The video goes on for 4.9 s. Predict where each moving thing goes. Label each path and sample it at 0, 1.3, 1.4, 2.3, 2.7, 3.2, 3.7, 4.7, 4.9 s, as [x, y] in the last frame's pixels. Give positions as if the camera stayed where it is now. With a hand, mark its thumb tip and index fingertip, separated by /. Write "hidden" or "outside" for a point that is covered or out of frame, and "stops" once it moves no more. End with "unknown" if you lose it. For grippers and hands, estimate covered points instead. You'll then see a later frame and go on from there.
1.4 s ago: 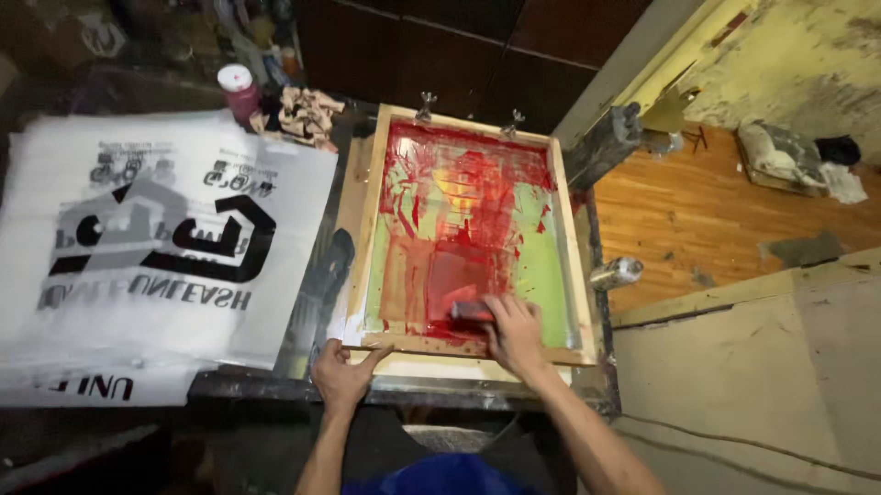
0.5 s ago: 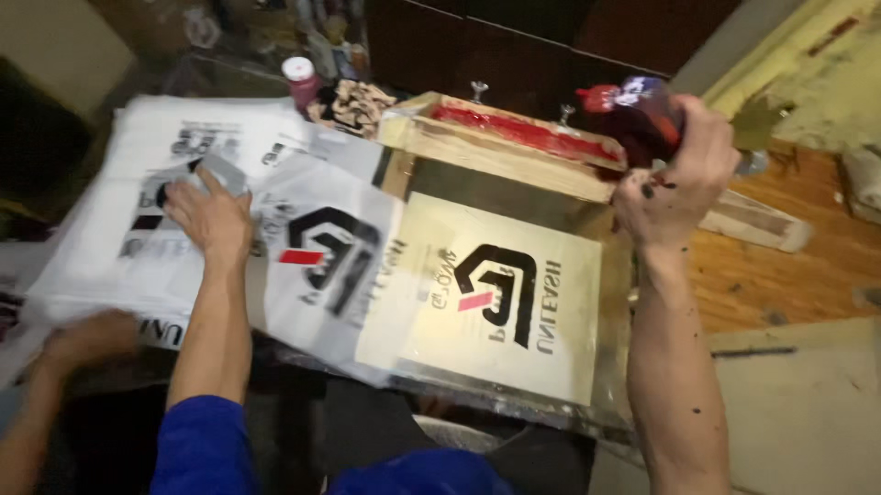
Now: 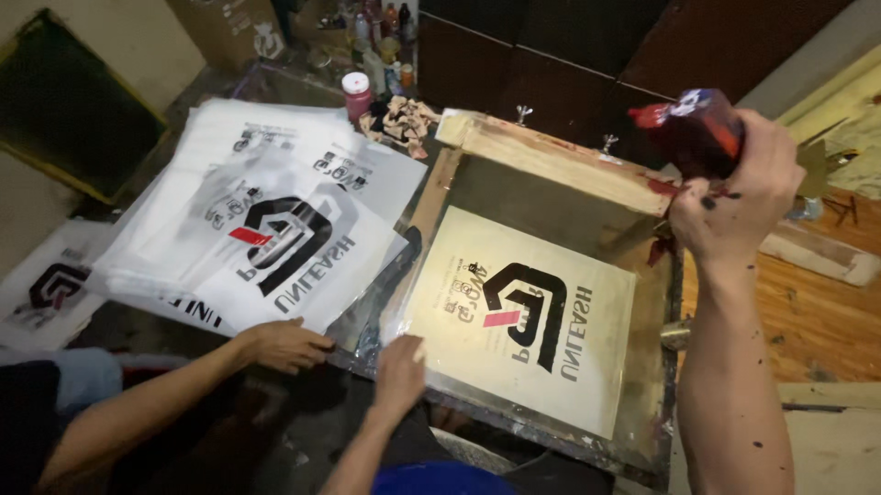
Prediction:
ink-stained squeegee: [691, 133] [711, 110] [707, 106] [708, 109] [709, 105] [710, 108] [708, 111] [519, 287] [521, 279]
wooden printing screen with red ink: [578, 172] [603, 161] [603, 158] [633, 175] [634, 170] [630, 172] [629, 174] [534, 263] [528, 262]
translucent printed plastic bag: [351, 186] [329, 217] [326, 217] [512, 306] [531, 317] [527, 314] [523, 313] hidden hidden
left hand: [420, 361]/[427, 349] [333, 277]/[303, 239] [317, 279]/[291, 276] [553, 365]/[521, 323] [493, 370]/[466, 323] [485, 365]/[460, 315] [484, 364]/[459, 314] [433, 355]/[397, 347] [432, 355]/[397, 347]
right hand: [704, 204]/[730, 131] [718, 180]/[739, 112] [716, 175]/[740, 110] [707, 176]/[743, 111] [713, 170]/[746, 107] [718, 176]/[747, 110] [713, 179]/[745, 113] [528, 317]/[532, 289] [528, 298]/[535, 276]

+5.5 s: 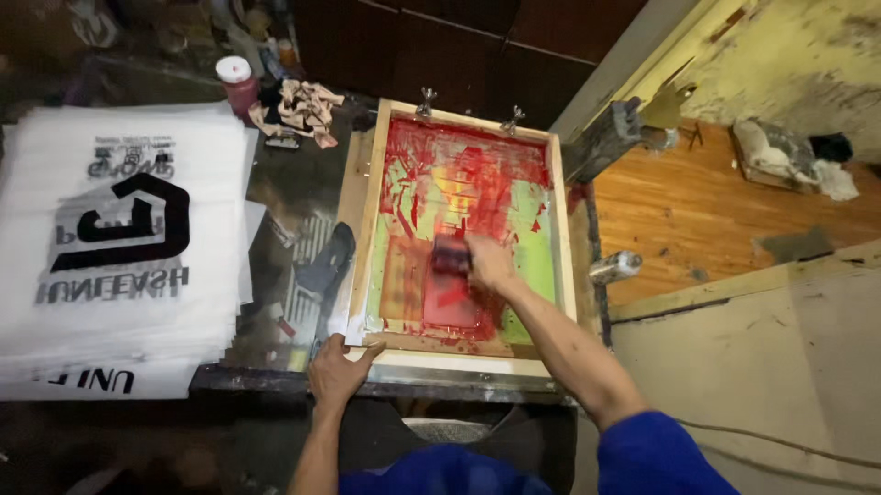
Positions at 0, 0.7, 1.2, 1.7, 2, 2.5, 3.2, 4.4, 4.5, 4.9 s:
ink-stained squeegee: [452, 256] [596, 146] [627, 60] [624, 45] [626, 48] [638, 60] [627, 70] [513, 243] [503, 233] [455, 309]
wooden printing screen with red ink: [465, 234] [519, 163] [531, 123] [534, 107] [545, 112] [550, 122] [561, 128] [483, 224] [474, 239] [467, 233]
translucent printed plastic bag: hidden [465, 288] [221, 275] outside outside hidden hidden hidden hidden hidden
translucent printed plastic bag: [124, 227] [124, 227] [124, 227] [124, 227] [124, 227] [419, 308] [486, 282] hidden hidden hidden
left hand: [387, 355]/[348, 356] [390, 287]/[381, 270] [249, 216]/[222, 198] outside [317, 353]/[328, 328] [465, 315]/[453, 284] [469, 311]/[426, 282] [396, 339]/[373, 339] [397, 349]/[364, 355] [389, 355]/[356, 359]
right hand: [463, 275]/[461, 249] [602, 184]/[617, 148] [628, 131]/[657, 64] [636, 114]/[656, 59] [636, 117]/[662, 54] [643, 121]/[674, 53] [634, 133]/[664, 62] [516, 270]/[524, 242] [511, 256]/[519, 220] [469, 330]/[469, 308]

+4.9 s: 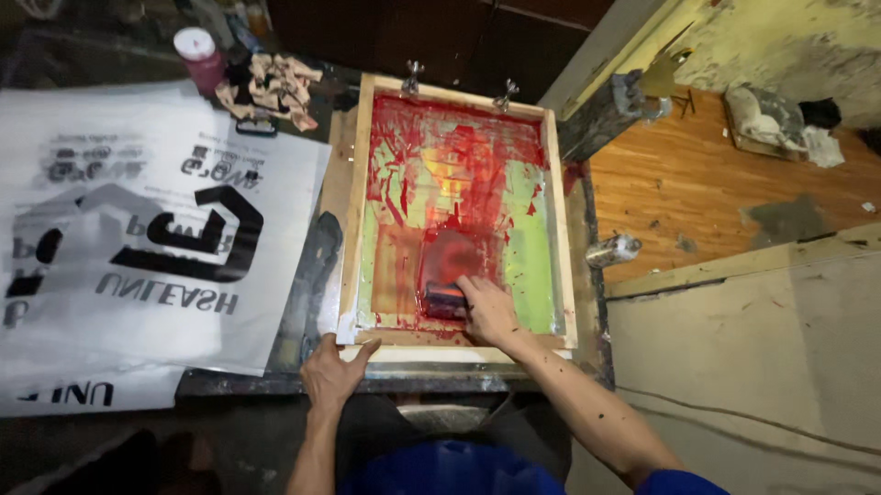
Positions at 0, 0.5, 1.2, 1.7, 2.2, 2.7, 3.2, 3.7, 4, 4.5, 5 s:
ink-stained squeegee: [446, 298] [450, 231] [585, 144] [613, 74] [615, 60] [620, 52] [622, 55] [625, 51] [623, 52] [564, 191] [440, 304]
wooden printing screen with red ink: [457, 220] [454, 222] [511, 160] [548, 132] [549, 133] [561, 134] [572, 137] [570, 133] [569, 134] [528, 180] [463, 220]
translucent printed plastic bag: hidden hidden [461, 283] [210, 290] [162, 183] [162, 183] hidden hidden hidden hidden hidden
translucent printed plastic bag: [190, 241] [190, 241] [190, 241] [190, 241] [190, 241] [190, 241] [424, 291] [457, 280] [461, 280] [468, 288] [473, 295]
left hand: [378, 350]/[344, 355] [379, 353]/[341, 359] [373, 295]/[364, 272] [197, 196]/[145, 178] [368, 387]/[370, 386] [315, 343]/[306, 347] [422, 343]/[385, 305] [473, 343]/[428, 310] [472, 341]/[427, 309] [429, 331]/[395, 307] [379, 348]/[342, 353]
right hand: [460, 320]/[460, 298] [465, 260]/[460, 218] [597, 207]/[612, 145] [624, 149]/[650, 76] [633, 137]/[656, 57] [631, 135]/[661, 53] [625, 136]/[663, 50] [631, 134]/[665, 52] [632, 132]/[665, 54] [584, 221]/[593, 182] [459, 342]/[453, 300]

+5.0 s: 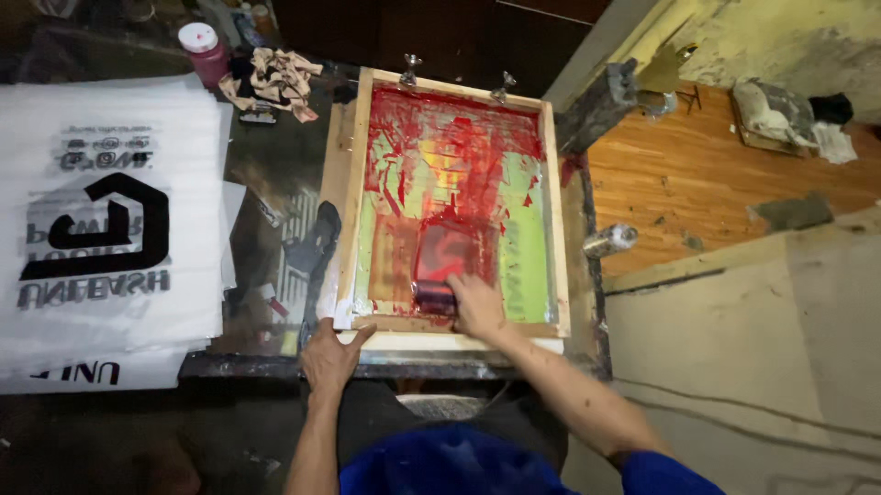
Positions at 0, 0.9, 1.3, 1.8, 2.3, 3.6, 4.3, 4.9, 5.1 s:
ink-stained squeegee: [435, 293] [554, 187] [620, 24] [615, 29] [609, 26] [622, 20] [610, 20] [610, 22] [584, 99]
wooden printing screen with red ink: [457, 209] [486, 162] [510, 95] [525, 83] [512, 86] [526, 94] [542, 99] [540, 100] [507, 140]
translucent printed plastic bag: [464, 279] [473, 293] [415, 277] outside outside outside hidden hidden hidden
translucent printed plastic bag: [99, 227] [99, 227] [99, 227] [99, 227] [99, 227] [333, 289] [451, 268] stops
left hand: [374, 334]/[339, 339] [382, 247]/[379, 284] [341, 269]/[338, 246] [225, 185]/[189, 162] [230, 342]/[180, 327] [403, 318]/[377, 283] [493, 317]/[458, 280] [494, 315]/[459, 277] [468, 305]/[438, 283]
right hand: [454, 330]/[448, 289] [575, 218]/[575, 192] [627, 92]/outside [626, 102]/[622, 111] [605, 77]/[629, 95] [629, 96]/[652, 11] [624, 97]/[647, 13] [621, 100]/[646, 19] [590, 156]/[620, 95]

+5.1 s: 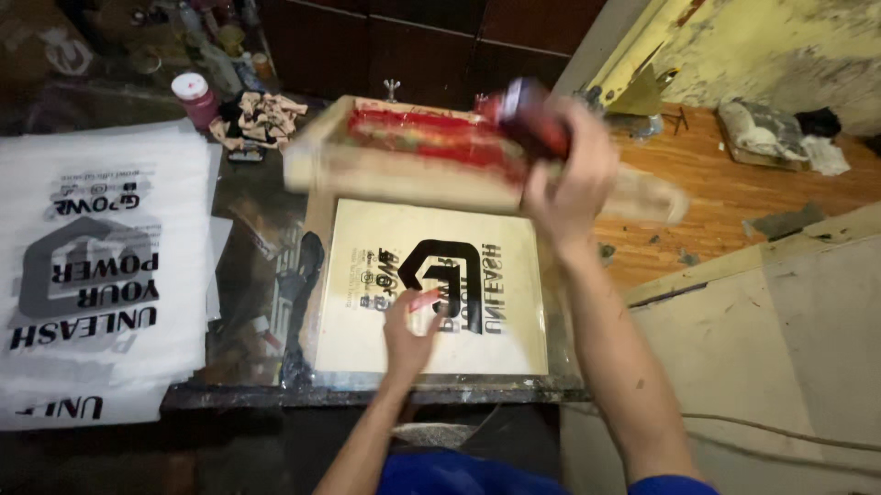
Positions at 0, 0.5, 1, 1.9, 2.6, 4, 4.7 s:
ink-stained squeegee: [527, 118] [424, 295] [424, 241] [539, 84] [554, 33] [549, 28] [545, 41]
wooden printing screen with red ink: [461, 158] [435, 232] [430, 233] [440, 133] [471, 109] [484, 107] [495, 110]
translucent printed plastic bag: [431, 286] hidden hidden [425, 286] [103, 258] hidden hidden
translucent printed plastic bag: hidden hidden hidden outside outside [300, 301] [430, 287]
left hand: [449, 322]/[420, 301] [361, 355]/[327, 361] [360, 358]/[322, 361] [341, 292]/[344, 261] [211, 239]/[183, 230] [343, 367]/[327, 331] [438, 345]/[404, 311]
right hand: [541, 171]/[557, 113] [436, 322]/[433, 292] [436, 258]/[438, 235] [547, 143]/[564, 83] [570, 104]/[586, 33] [564, 98]/[579, 24] [565, 108]/[579, 30]

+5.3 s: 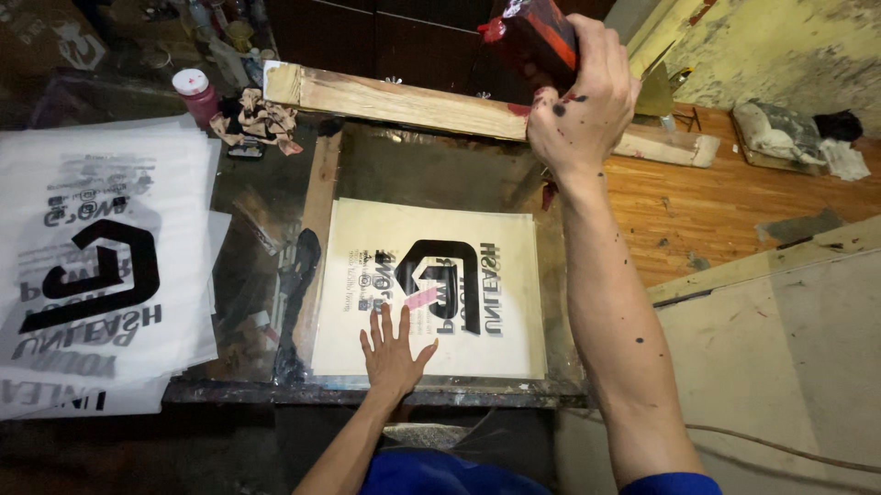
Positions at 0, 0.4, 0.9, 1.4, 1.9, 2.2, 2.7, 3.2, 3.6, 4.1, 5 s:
ink-stained squeegee: [531, 44] [522, 110] [427, 222] [408, 296] [413, 320] [423, 241] [418, 266] [458, 308] [509, 157] [516, 48] [537, 25]
wooden printing screen with red ink: [482, 118] [461, 155] [429, 235] [427, 229] [428, 227] [425, 236] [433, 229] [435, 225] [448, 169] [434, 129] [454, 102]
translucent printed plastic bag: [427, 289] [434, 288] hidden hidden hidden hidden hidden hidden [439, 298] [264, 281] [201, 290]
left hand: [437, 349]/[405, 313] [413, 337]/[386, 309] [355, 357]/[317, 356] [357, 352]/[314, 350] [353, 357]/[317, 358] [352, 357]/[315, 358] [355, 356]/[317, 354] [348, 331]/[318, 341] [361, 285]/[344, 259] [147, 243]/[105, 208] [347, 357]/[343, 344]
right hand: [553, 111]/[564, 37] [532, 172]/[553, 109] [441, 241]/[433, 213] [428, 301]/[407, 293] [432, 352]/[422, 321] [431, 255]/[430, 238] [439, 274]/[433, 253] [477, 336]/[476, 302] [521, 185]/[530, 153] [546, 109]/[541, 44] [563, 73]/[555, 16]

